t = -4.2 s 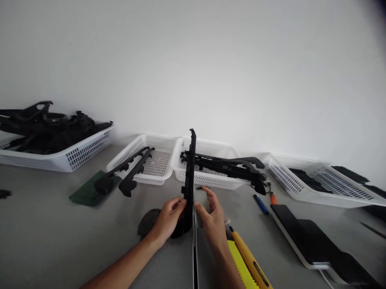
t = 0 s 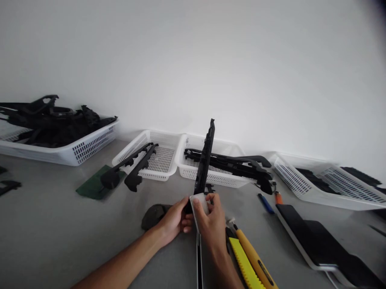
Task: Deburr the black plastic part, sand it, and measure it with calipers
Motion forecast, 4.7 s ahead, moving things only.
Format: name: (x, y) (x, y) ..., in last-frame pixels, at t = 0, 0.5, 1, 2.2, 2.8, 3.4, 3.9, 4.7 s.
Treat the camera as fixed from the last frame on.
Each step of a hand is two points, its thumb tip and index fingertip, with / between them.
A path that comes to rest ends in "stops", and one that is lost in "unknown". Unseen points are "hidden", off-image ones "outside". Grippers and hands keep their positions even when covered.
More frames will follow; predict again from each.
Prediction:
gray-white sanding pad: (199, 206) (203, 205) hidden (204, 205) (208, 203) (202, 206) (200, 208) (209, 202)
left hand: (193, 196)/(194, 207) (196, 196)/(201, 204) (196, 196)/(198, 207) (188, 192)/(186, 203) (187, 195)/(190, 201) (187, 195)/(189, 200) (190, 194)/(190, 201) (190, 193)/(195, 201)

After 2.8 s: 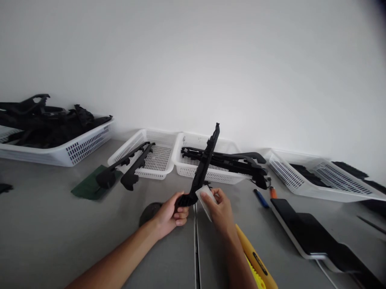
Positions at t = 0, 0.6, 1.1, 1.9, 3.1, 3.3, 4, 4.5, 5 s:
long black plastic part: (202, 170) (200, 169) (199, 168) (195, 174) (201, 182) (193, 175) (194, 174) (195, 173) (198, 175)
gray-white sanding pad: (205, 200) (199, 203) (197, 204) (206, 199) (207, 197) (193, 203) (184, 209) (196, 201) (200, 203)
left hand: (184, 192)/(187, 198) (184, 192)/(187, 197) (187, 191)/(188, 198) (187, 190)/(192, 198) (199, 203)/(203, 206) (195, 197)/(198, 202) (190, 193)/(188, 208) (191, 195)/(191, 206) (193, 206)/(196, 210)
right hand: (200, 194)/(210, 200) (193, 202)/(204, 204) (192, 200)/(202, 204) (206, 189)/(207, 200) (207, 191)/(214, 199) (197, 196)/(203, 207) (188, 202)/(194, 215) (202, 192)/(206, 197) (202, 191)/(207, 196)

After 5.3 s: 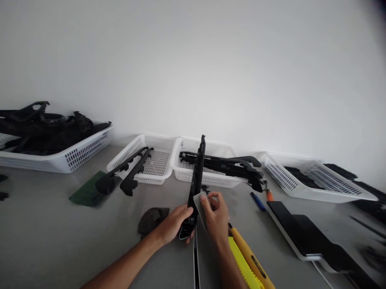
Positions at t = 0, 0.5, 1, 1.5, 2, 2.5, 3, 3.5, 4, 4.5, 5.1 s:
long black plastic part: (195, 185) (190, 187) (197, 189) (200, 196) (189, 207) (187, 230) (180, 239) (181, 244) (184, 247) (182, 250) (181, 253)
gray-white sanding pad: (200, 206) (196, 209) (200, 206) (208, 204) (197, 207) (204, 203) (197, 209) (201, 205) (201, 205) (203, 205) (200, 209)
left hand: (195, 209)/(200, 217) (193, 211)/(202, 215) (199, 217)/(202, 206) (203, 225)/(201, 219) (191, 204)/(197, 215) (194, 207)/(197, 217) (192, 207)/(193, 219) (196, 214)/(197, 222) (199, 220)/(202, 223) (197, 213)/(204, 205) (193, 202)/(192, 220)
right hand: (203, 194)/(208, 199) (196, 199)/(202, 201) (201, 195)/(207, 200) (210, 191)/(214, 197) (201, 194)/(205, 199) (204, 193)/(207, 199) (200, 195)/(205, 200) (204, 192)/(208, 198) stops

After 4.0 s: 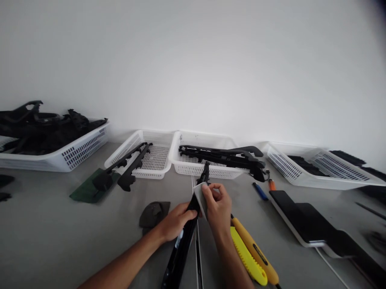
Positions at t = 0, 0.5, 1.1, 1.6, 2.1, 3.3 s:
long black plastic part: (184, 239) (182, 242) (181, 245) (180, 247) (180, 246) (189, 239)
gray-white sanding pad: (200, 197) (203, 198) (200, 202) (198, 204) (206, 199) (197, 188)
left hand: (198, 213)/(202, 216) (196, 206)/(204, 198) (192, 195)/(192, 213) (195, 200)/(193, 213) (194, 200)/(194, 215) (193, 197)/(199, 192)
right hand: (205, 185)/(209, 191) (201, 186)/(206, 192) (203, 186)/(208, 192) (198, 189)/(204, 194) (206, 185)/(210, 191) (193, 191)/(195, 184)

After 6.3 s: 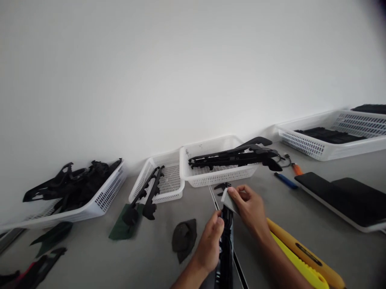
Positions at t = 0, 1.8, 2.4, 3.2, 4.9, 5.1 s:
long black plastic part: (226, 249) hidden (214, 233) (219, 242) (219, 232) (218, 230)
gray-white sanding pad: (229, 200) (227, 207) (214, 204) (212, 212) (213, 206) (216, 201)
right hand: (230, 187)/(236, 197) (236, 185)/(234, 195) (212, 208)/(217, 208) (211, 204)/(218, 208) (219, 196)/(219, 193) (221, 193)/(221, 191)

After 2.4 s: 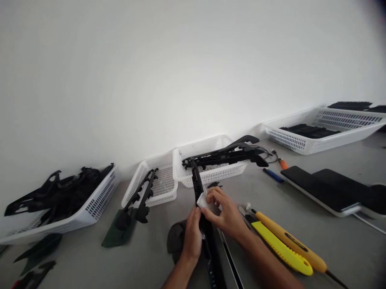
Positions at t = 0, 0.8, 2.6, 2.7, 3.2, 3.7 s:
long black plastic part: (208, 231) (213, 240) (212, 230) (211, 228) (204, 226) (202, 226)
gray-white sanding pad: (206, 203) (205, 211) (206, 205) (208, 200) (200, 209) (199, 209)
left hand: (199, 207)/(203, 204) (204, 208)/(210, 206) (205, 209)/(210, 207) (204, 209)/(209, 206) (193, 208)/(196, 208) (190, 203)/(196, 203)
right hand: (204, 207)/(209, 206) (203, 203)/(210, 206) (211, 194)/(211, 192) (213, 192)/(213, 190) (207, 197)/(206, 198) (201, 203)/(201, 199)

